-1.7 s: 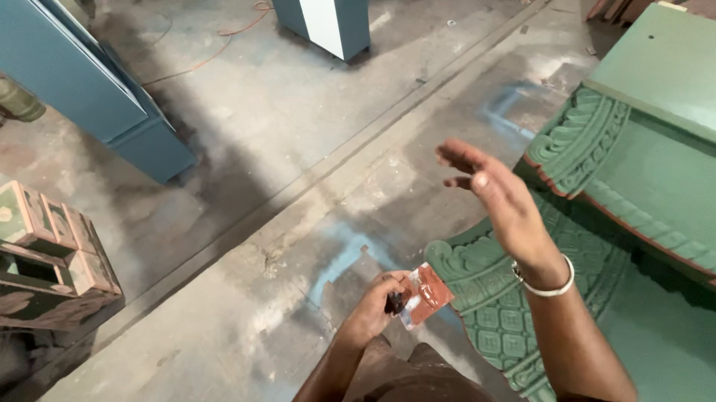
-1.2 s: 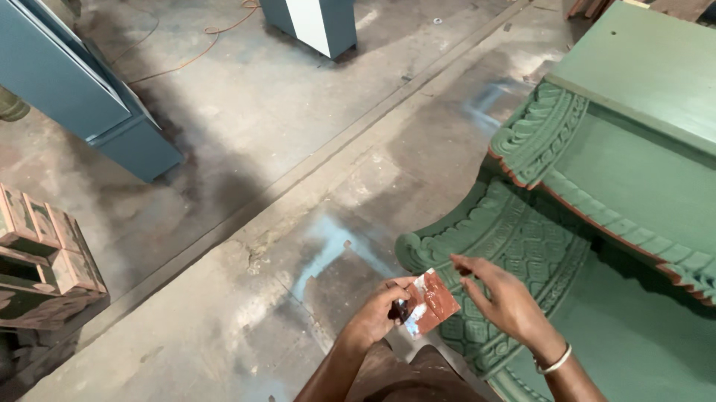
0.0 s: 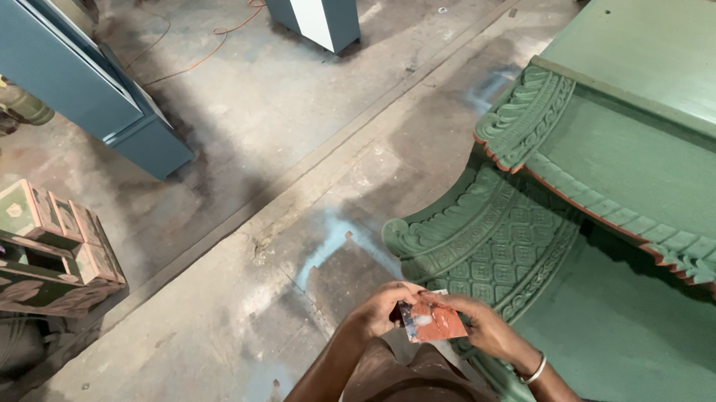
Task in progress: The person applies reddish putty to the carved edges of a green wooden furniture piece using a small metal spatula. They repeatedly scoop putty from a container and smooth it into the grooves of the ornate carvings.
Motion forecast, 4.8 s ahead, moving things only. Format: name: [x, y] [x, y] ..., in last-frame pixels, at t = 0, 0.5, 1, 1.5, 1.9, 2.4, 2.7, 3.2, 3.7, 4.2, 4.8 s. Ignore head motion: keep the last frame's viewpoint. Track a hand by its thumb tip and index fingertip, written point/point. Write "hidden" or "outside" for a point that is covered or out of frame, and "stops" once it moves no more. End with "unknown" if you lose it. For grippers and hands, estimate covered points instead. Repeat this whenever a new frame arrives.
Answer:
small putty-covered metal spatula: [433, 319] [429, 312] [412, 291] [427, 340] [379, 335] [420, 361] outside outside outside [512, 388] [513, 399]
left hand: [414, 300]/[437, 298] [409, 295]/[425, 295] [394, 285]/[409, 279] [412, 312]/[425, 313] [368, 311]/[392, 312] [404, 335]/[419, 328] [478, 391]/[491, 383] outside [510, 390]/[532, 389] [503, 358]/[522, 358] [512, 365]/[526, 370]
right hand: [442, 333]/[426, 295] [460, 339]/[425, 307] [462, 334]/[434, 308] [458, 350]/[429, 288] [435, 368]/[395, 318] outside/[454, 354] outside outside outside outside/[572, 401] outside/[560, 386]

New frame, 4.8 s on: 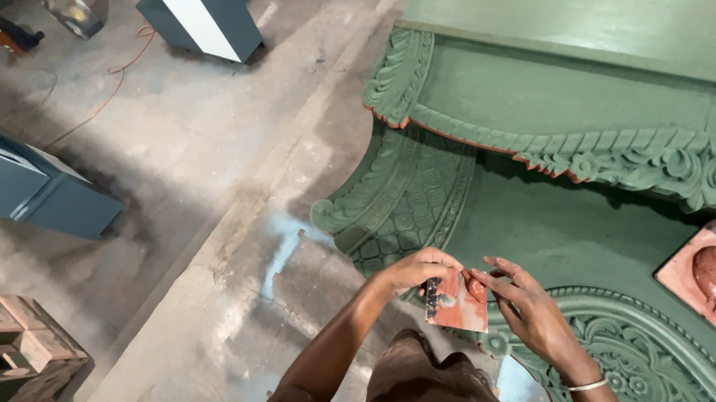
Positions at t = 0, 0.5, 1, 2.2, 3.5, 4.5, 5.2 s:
small putty-covered metal spatula: [456, 301] [450, 295] [449, 282] [550, 313] [577, 223] [545, 222] [546, 222]
left hand: [448, 273]/[463, 275] [439, 270]/[455, 268] [437, 262]/[454, 257] [542, 287]/[550, 289] [573, 204]/[582, 209] [543, 205]/[549, 210] [544, 204]/[550, 209]
right hand: [500, 298]/[476, 270] [492, 299]/[471, 271] [513, 310]/[487, 279] [611, 334]/[599, 302] [584, 207]/[589, 210] [602, 206]/[605, 210] [595, 211]/[598, 213]

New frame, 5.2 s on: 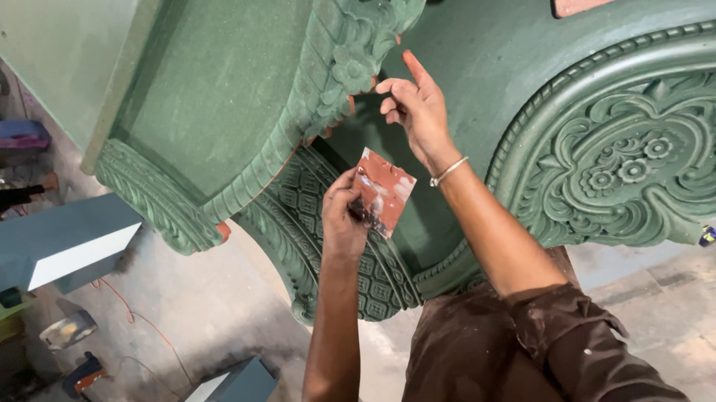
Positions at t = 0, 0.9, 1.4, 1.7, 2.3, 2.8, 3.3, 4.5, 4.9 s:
small putty-covered metal spatula: [381, 192] [370, 199] [366, 198] [368, 203] [363, 202] [362, 226] [376, 232] [377, 218] [373, 220]
left hand: [353, 192]/[366, 168] [342, 199]/[355, 174] [339, 200]/[354, 175] [342, 202]/[356, 176] [336, 204]/[351, 179] [335, 219]/[354, 195] [349, 225]/[366, 204] [349, 214]/[367, 192] [349, 218]/[369, 195]
right hand: [394, 86]/[407, 51] [366, 60]/[401, 47] [367, 70]/[367, 57] [364, 74]/[387, 44] [367, 106]/[384, 81] [424, 168]/[393, 128] [362, 97]/[391, 49] [383, 84]/[418, 47] [382, 92]/[411, 52]

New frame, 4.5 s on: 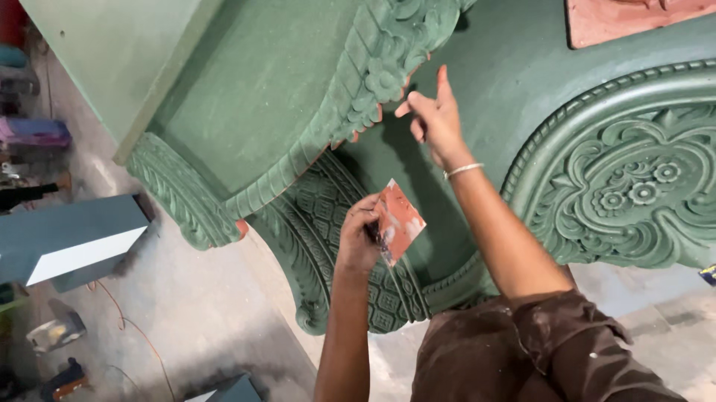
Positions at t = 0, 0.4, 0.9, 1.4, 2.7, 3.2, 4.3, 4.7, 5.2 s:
small putty-covered metal spatula: [398, 222] [394, 225] [398, 226] [412, 240] [472, 277] [452, 204] [432, 198] [442, 184] [447, 188]
left hand: [372, 216]/[391, 197] [372, 221]/[391, 201] [376, 220]/[397, 200] [382, 239]/[397, 221] [440, 270]/[457, 259] [419, 204]/[438, 192] [404, 193]/[419, 174] [412, 176]/[430, 158] [417, 180]/[437, 162]
right hand: [412, 99]/[445, 69] [411, 105]/[438, 72] [391, 106]/[426, 73] [431, 212]/[399, 175] [520, 285]/[459, 283] [489, 92]/[478, 65] [444, 48]/[465, 26] [452, 50]/[471, 29] [456, 41]/[462, 15]

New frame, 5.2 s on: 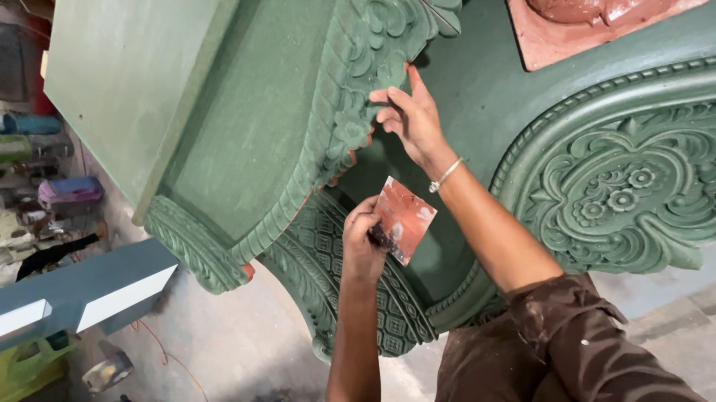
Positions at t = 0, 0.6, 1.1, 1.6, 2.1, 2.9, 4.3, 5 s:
small putty-covered metal spatula: [402, 220] [401, 221] [397, 223] [397, 222] [394, 224] [390, 227] [375, 242] [367, 240]
left hand: [373, 216]/[391, 196] [372, 217]/[391, 197] [369, 220]/[386, 200] [369, 218]/[386, 199] [365, 221]/[381, 200] [363, 226]/[378, 207] [352, 241]/[365, 226] [344, 238]/[359, 219]
right hand: [392, 89]/[401, 59] [391, 75]/[386, 67] [377, 102]/[407, 62] [383, 96]/[412, 64] [386, 84]/[410, 58] [359, 99]/[363, 99] [372, 112]/[400, 90] [364, 128]/[377, 89]

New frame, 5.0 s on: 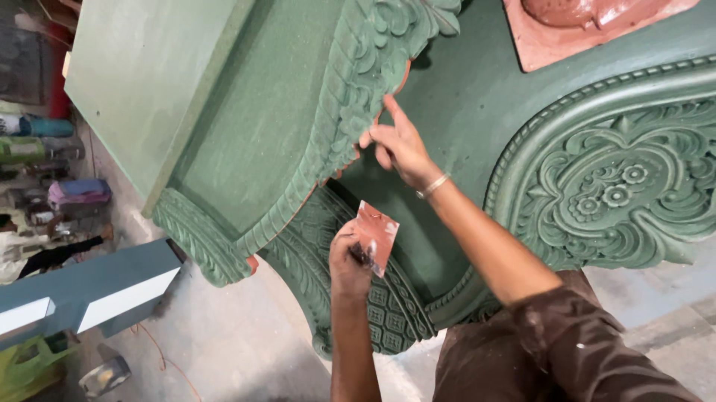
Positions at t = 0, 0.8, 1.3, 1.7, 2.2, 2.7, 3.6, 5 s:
small putty-covered metal spatula: [374, 238] [369, 240] [379, 240] [391, 235] [395, 237] [441, 261] [427, 243] [437, 232]
left hand: [351, 236]/[367, 218] [348, 236]/[366, 216] [356, 236]/[372, 216] [366, 230]/[383, 212] [367, 232]/[383, 208] [407, 245]/[428, 230] [403, 254]/[405, 235] [419, 241]/[419, 226]
right hand: [374, 128]/[387, 92] [367, 113]/[401, 94] [373, 113]/[413, 82] [395, 82]/[417, 61] [413, 206]/[367, 187] [479, 246]/[415, 233] [384, 104]/[358, 121] [331, 104]/[329, 111]

